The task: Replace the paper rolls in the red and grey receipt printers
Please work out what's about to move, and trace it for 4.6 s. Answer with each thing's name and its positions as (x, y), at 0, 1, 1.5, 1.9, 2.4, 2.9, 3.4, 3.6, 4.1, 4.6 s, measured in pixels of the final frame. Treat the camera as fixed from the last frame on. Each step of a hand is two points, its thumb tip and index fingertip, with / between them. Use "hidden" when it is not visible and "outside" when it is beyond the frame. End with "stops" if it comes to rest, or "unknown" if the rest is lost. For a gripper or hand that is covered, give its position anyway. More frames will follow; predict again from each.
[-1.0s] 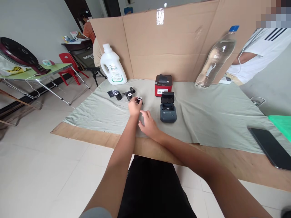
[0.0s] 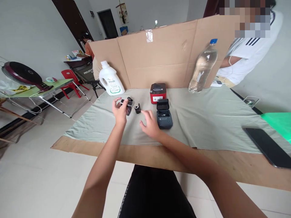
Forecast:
grey receipt printer: (164, 117) (164, 117) (163, 119) (164, 117) (163, 119) (163, 119) (162, 119) (161, 118) (174, 96) (175, 97)
black paper roll with loose tail: (126, 105) (160, 112) (161, 114) (161, 114) hidden hidden hidden hidden hidden hidden
left hand: (126, 98)/(120, 99) (160, 114)/(160, 109) (158, 112)/(162, 110) (158, 112)/(161, 109) (159, 114)/(160, 108) (159, 115)/(160, 107) (159, 113)/(159, 108) (158, 112)/(159, 108) (166, 125)/(166, 118) (147, 90)/(149, 89)
right hand: (141, 121)/(139, 111) (165, 113)/(166, 108) (166, 113)/(166, 110) (166, 112)/(170, 103) (166, 114)/(162, 109) (168, 113)/(169, 106) (159, 121)/(168, 114) (156, 124)/(167, 115) (171, 102)/(181, 97) (156, 97)/(161, 89)

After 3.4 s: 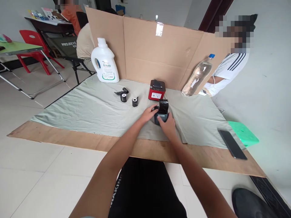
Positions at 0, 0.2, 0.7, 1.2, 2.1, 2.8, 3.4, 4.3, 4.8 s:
grey receipt printer: (161, 115) (161, 114) (172, 96) stops
red receipt printer: (157, 90) (157, 90) (157, 90) (157, 90) (161, 114) (160, 114) (162, 112) (162, 115) (162, 115)
black paper roll with loose tail: hidden hidden hidden hidden hidden hidden (163, 115) (160, 112) (156, 104)
left hand: (157, 109)/(158, 105) (157, 108)/(157, 104) (162, 121)/(162, 114) (148, 84)/(150, 83) (150, 113)/(150, 107) (152, 113)/(152, 98) (159, 118)/(159, 116) (153, 112)/(151, 116) (147, 105)/(148, 101)
right hand: (158, 116)/(166, 111) (154, 119)/(165, 112) (168, 100)/(177, 98) (156, 93)/(161, 87) (164, 121)/(170, 111) (170, 111)/(166, 106) (170, 92)/(167, 97) (160, 114)/(161, 112) (157, 106)/(154, 103)

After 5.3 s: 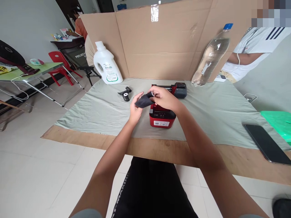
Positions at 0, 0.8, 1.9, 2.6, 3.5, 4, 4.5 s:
black paper roll with loose tail: (147, 98) (148, 99) (124, 103) stops
black and white paper roll: (126, 97) (126, 97) (126, 97) (127, 97) (153, 100) (157, 96) (164, 97)
left hand: (146, 101)/(144, 95) (146, 99)/(146, 97) (125, 103)/(124, 103) (129, 96)/(125, 94) (157, 103)/(156, 96) (151, 112)/(157, 107) (144, 95)/(144, 98)
right hand: (151, 99)/(148, 95) (152, 100)/(147, 96) (154, 87)/(154, 83) (167, 75)/(167, 71) (152, 97)/(151, 94) (156, 96)/(159, 92) (161, 98)/(161, 95)

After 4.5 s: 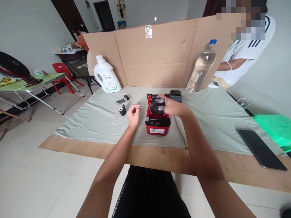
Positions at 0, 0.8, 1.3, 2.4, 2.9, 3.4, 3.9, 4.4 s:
black and white paper roll: (159, 105) (157, 114) (157, 116) hidden hidden hidden hidden hidden
left hand: (140, 103)/(140, 106) (152, 116)/(154, 119) (154, 117)/(155, 118) (154, 113)/(154, 114) (149, 111)/(151, 103) (149, 115)/(150, 103) (149, 115)/(150, 103) (152, 115)/(154, 111)
right hand: (156, 107)/(156, 103) (155, 114)/(157, 116) (159, 91)/(159, 99) (168, 114)/(164, 109) (169, 115)/(165, 111) unknown

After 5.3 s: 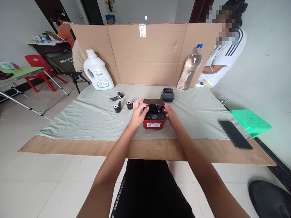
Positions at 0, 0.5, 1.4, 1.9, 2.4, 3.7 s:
grey receipt printer: (168, 95) (168, 95) (168, 95) (168, 95) (171, 94) (160, 120)
red receipt printer: (154, 114) (154, 114) (153, 114) (152, 89) (151, 91) (150, 91)
left hand: (148, 107)/(149, 109) (146, 104)/(147, 100) (146, 111)/(145, 103) (144, 88)/(147, 87) (142, 89)/(140, 88) (152, 125)/(154, 117)
right hand: (164, 104)/(161, 105) (164, 106)/(161, 105) (162, 112)/(160, 107) (152, 99)/(157, 87) (157, 94)/(161, 86) (154, 126)/(169, 113)

